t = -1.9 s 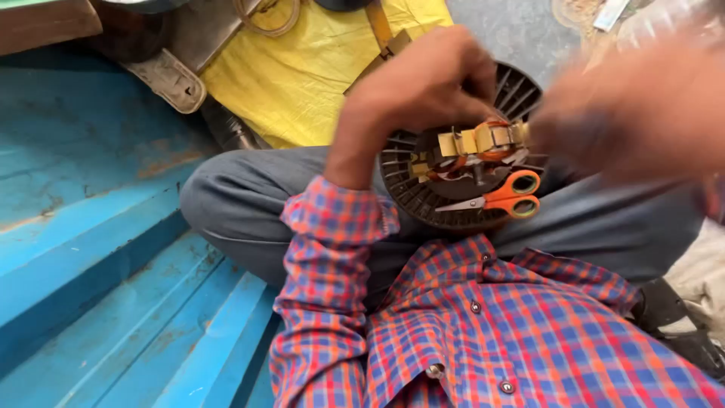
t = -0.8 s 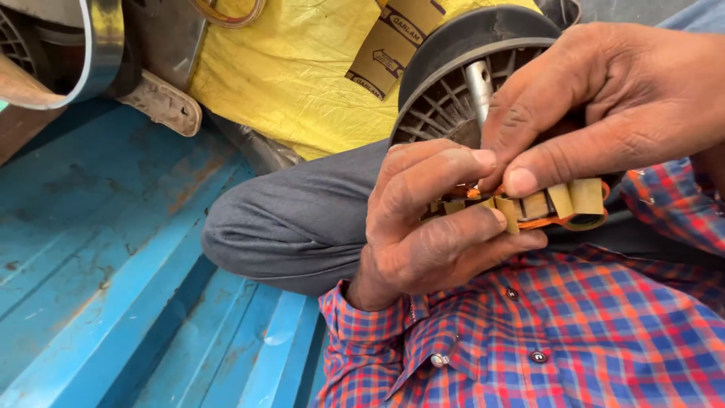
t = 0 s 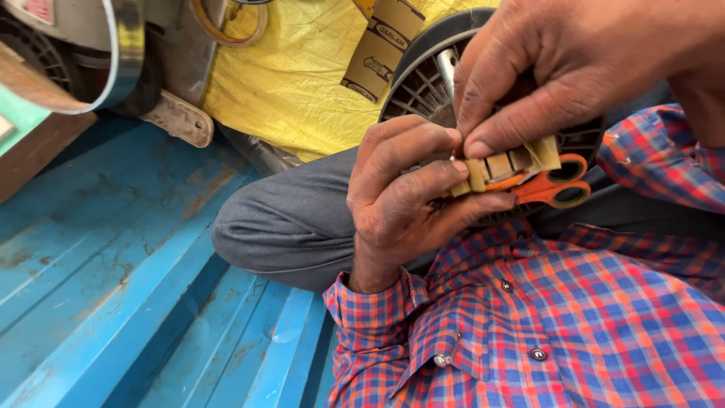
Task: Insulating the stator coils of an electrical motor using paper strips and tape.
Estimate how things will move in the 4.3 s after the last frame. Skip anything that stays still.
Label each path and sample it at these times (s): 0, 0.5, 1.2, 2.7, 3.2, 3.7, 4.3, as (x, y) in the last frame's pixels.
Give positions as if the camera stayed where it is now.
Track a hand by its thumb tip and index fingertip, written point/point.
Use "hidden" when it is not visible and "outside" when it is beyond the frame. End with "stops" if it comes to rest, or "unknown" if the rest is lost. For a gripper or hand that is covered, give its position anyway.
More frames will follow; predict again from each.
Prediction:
motor stator with copper coils, paper strips and shaft: (481, 172) (492, 136) (480, 133) stops
left hand: (511, 209)/(457, 170) (518, 206)/(471, 164) (510, 109)/(492, 99) (449, 221)/(453, 214) (470, 153)/(458, 131) (488, 134)/(458, 117) (479, 152)/(452, 141)
right hand: (486, 155)/(473, 157) (544, 113)/(497, 109) (623, 188)/(632, 180) (554, 266)/(536, 261) (607, 219)/(569, 205) unknown

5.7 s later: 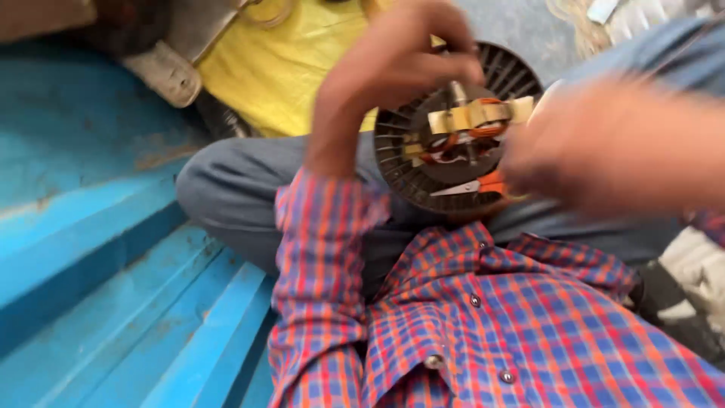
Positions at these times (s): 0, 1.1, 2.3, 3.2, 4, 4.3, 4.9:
left hand: (472, 82)/(467, 69) (466, 47)/(432, 59) (472, 111)/(454, 113) (468, 96)/(459, 76) (439, 142)/(437, 129) (467, 52)/(441, 51) (444, 45)/(428, 61)
right hand: (555, 173)/(519, 162) (513, 116)/(503, 108) (480, 45)/(476, 35) (559, 150)/(544, 150) (496, 159)/(472, 151) unknown

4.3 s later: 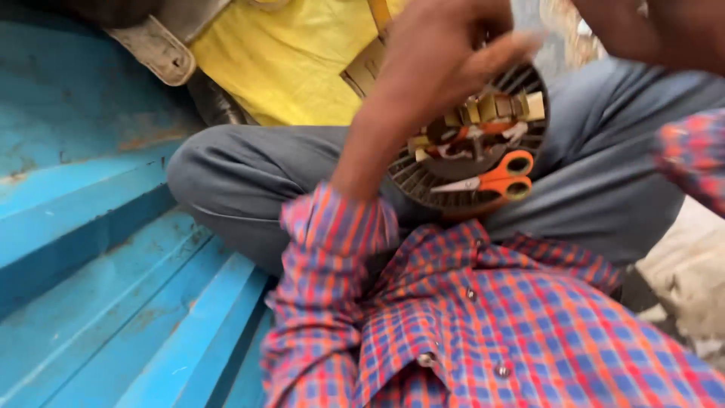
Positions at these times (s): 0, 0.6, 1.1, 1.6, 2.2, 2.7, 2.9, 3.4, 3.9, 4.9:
thin copper wire strand: hidden hidden (672, 144) hidden hidden (491, 79) hidden hidden hidden hidden
left hand: (518, 46)/(488, 43) (499, 36)/(478, 52) (490, 100)/(497, 85) (523, 77)/(502, 60) (540, 58)/(510, 47) (511, 112)/(495, 103) (515, 88)/(501, 74) (520, 51)/(506, 44) (505, 176)/(500, 164) (536, 73)/(519, 59)

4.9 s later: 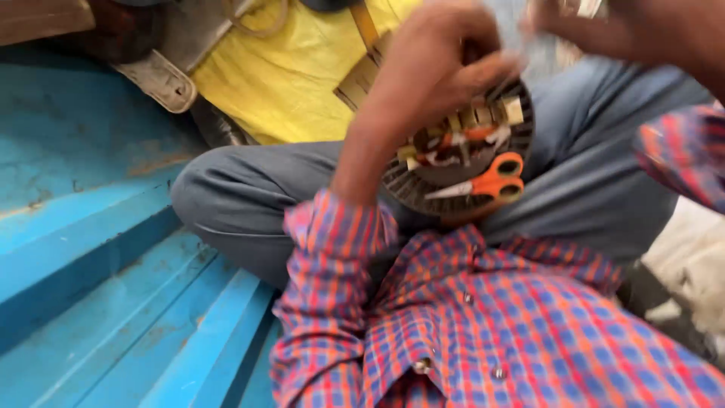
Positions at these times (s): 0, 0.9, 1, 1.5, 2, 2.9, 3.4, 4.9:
motor stator with copper coils, paper strips and shaft: (460, 127) (460, 127) (460, 127) (460, 127) (484, 107) (495, 113) (496, 115) (502, 130)
thin copper wire strand: hidden (655, 114) hidden hidden hidden hidden hidden (625, 64)
left hand: (506, 65)/(489, 53) (467, 106)/(475, 89) (480, 170)/(485, 152) (488, 147)/(514, 124) (504, 122)/(519, 107) (492, 151)/(468, 59) (458, 131)/(426, 80) (473, 146)/(461, 123)

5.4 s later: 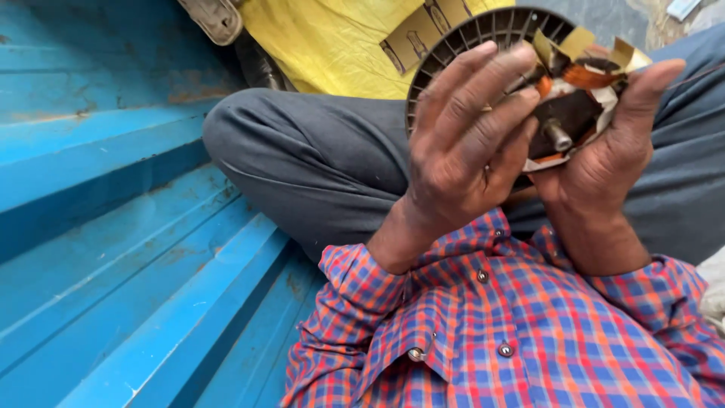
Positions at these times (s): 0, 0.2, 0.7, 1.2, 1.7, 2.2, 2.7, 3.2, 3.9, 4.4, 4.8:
motor stator with copper coils, paper strips and shaft: (555, 109) (547, 106) (525, 98) (551, 81) (555, 99) (543, 114) (537, 109) (517, 98) stops
thin copper wire strand: (702, 73) (702, 73) (702, 73) (702, 73) hidden hidden hidden (707, 162) (708, 167) hidden hidden
left hand: (527, 118)/(520, 85) (508, 146)/(466, 72) (484, 136)/(463, 58) (544, 116)/(543, 12) (543, 125)/(575, 83) (545, 130)/(566, 77) (568, 90)/(565, 41) (542, 41)/(545, 32) (527, 29)/(527, 21) (569, 46)/(552, 25) (527, 132)/(528, 121)
right hand: (666, 94)/(582, 92) (658, 98)/(588, 85) (552, 122)/(557, 70) (548, 123)/(560, 73) (533, 73)/(518, 79) (525, 77)/(524, 87) (568, 87)/(537, 86) (570, 219)/(584, 211) (574, 214)/(551, 195) unknown

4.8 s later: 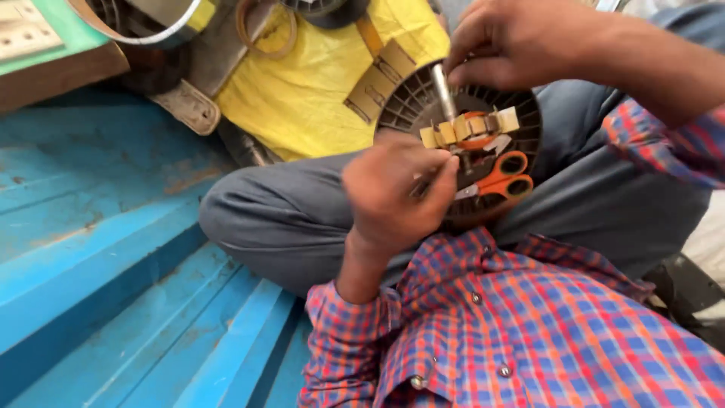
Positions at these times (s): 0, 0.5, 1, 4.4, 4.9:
left hand: (457, 172)/(453, 164) (457, 158)/(462, 148) (460, 113)/(448, 97) (494, 175)/(497, 167) (470, 166)/(462, 162)
right hand: (472, 93)/(466, 85) (505, 201)/(498, 193) (557, 170)/(528, 164) unknown

